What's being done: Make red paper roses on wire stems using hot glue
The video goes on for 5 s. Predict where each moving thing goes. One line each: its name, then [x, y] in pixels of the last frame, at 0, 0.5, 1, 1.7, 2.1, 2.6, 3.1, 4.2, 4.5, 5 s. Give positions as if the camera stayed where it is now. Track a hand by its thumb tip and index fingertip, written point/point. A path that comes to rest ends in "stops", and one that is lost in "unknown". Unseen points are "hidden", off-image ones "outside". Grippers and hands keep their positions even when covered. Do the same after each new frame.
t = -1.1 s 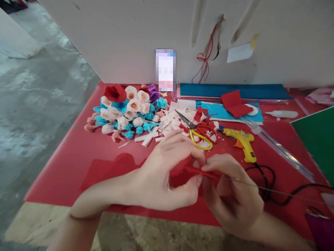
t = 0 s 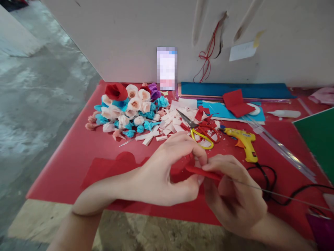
red paper rose on wire stem: [205, 173] [210, 164] [212, 162] [212, 165] [215, 167] [211, 164] stops
left hand: [199, 175]/[206, 170] [207, 174]/[213, 156] [219, 189]/[224, 156] [205, 170]/[188, 173] [198, 162]/[202, 163] [200, 165]/[197, 168] [202, 165]/[194, 165] [197, 165]/[200, 164] [196, 165]/[197, 167] [196, 184]/[192, 186]
right hand: [207, 179]/[204, 172] [210, 169]/[211, 159] [213, 168]/[218, 160] [209, 172]/[213, 165] [210, 170]/[214, 166] [207, 169]/[210, 167] [201, 167]/[203, 161] [208, 168]/[211, 158] [208, 169]/[214, 170] [208, 165]/[211, 155]

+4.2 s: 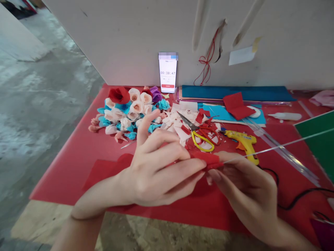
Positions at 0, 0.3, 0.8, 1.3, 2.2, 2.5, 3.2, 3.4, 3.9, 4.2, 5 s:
red paper rose on wire stem: [211, 162] [210, 162] [210, 164] [209, 168] [204, 170] [205, 173] [202, 174] [204, 174] [202, 171] [224, 154] [239, 142]
left hand: [197, 167]/[200, 166] [196, 166]/[197, 169] [195, 184]/[192, 187] [196, 169]/[202, 173] [194, 167]/[195, 171] [191, 160]/[198, 166] [193, 162]/[194, 169] [199, 172]/[198, 179] [176, 141]/[183, 150] [184, 133]/[188, 135] [184, 127]/[195, 124]
right hand: [208, 169]/[210, 160] [208, 170]/[214, 171] [208, 166]/[211, 157] [204, 174]/[203, 172] [204, 181]/[204, 175] [203, 180]/[203, 170] [201, 182]/[199, 169] [201, 180]/[201, 170] [204, 173]/[201, 168] [222, 156]/[218, 159] [243, 144]/[239, 149]

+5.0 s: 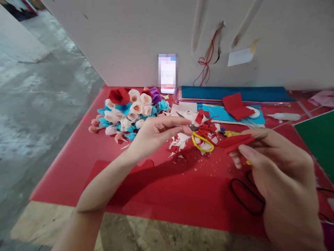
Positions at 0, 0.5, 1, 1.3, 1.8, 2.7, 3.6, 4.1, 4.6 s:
red paper rose on wire stem: [237, 143] [225, 149] [209, 148] [224, 142] [221, 173] [216, 150] [201, 157] [196, 147] [200, 149]
left hand: [183, 128]/[194, 125] [192, 133]/[189, 140] [196, 153]/[193, 162] [183, 129]/[180, 140] [175, 118]/[171, 129] [190, 134]/[200, 131] [205, 161]/[214, 156] [198, 152]/[208, 149] [202, 157]/[212, 154]
right hand: [241, 145]/[237, 149] [227, 146]/[221, 148] [210, 149]/[208, 150] [227, 140]/[223, 140] [219, 170]/[222, 174] [219, 150]/[220, 154] [205, 156]/[199, 154] [217, 162]/[214, 156] [207, 160]/[202, 170]

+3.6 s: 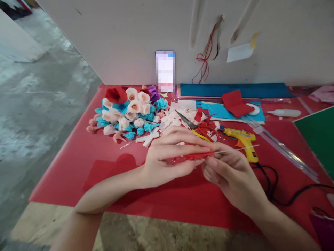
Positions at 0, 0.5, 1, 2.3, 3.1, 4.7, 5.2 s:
red paper rose on wire stem: [199, 155] [194, 145] [199, 148] [194, 150] [199, 157] [203, 157] [200, 159]
left hand: [203, 159]/[213, 154] [197, 150]/[206, 147] [200, 156]/[210, 152] [201, 161]/[206, 161] [210, 169]/[211, 162] [201, 159]/[206, 156] [205, 164]/[209, 160]
right hand: [204, 154]/[198, 153] [215, 160]/[213, 154] [206, 159]/[201, 169] [198, 166]/[197, 181] [207, 165]/[209, 179] unknown

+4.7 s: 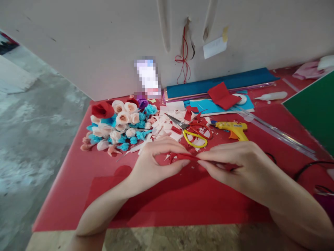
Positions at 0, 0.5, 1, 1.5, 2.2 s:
red paper rose on wire stem: [187, 158] [186, 160] [184, 159] [182, 156] [174, 137]
left hand: [186, 160]/[190, 157] [191, 164]/[194, 160] [189, 161]/[193, 160] [186, 157]/[189, 157] [179, 138]/[179, 137]

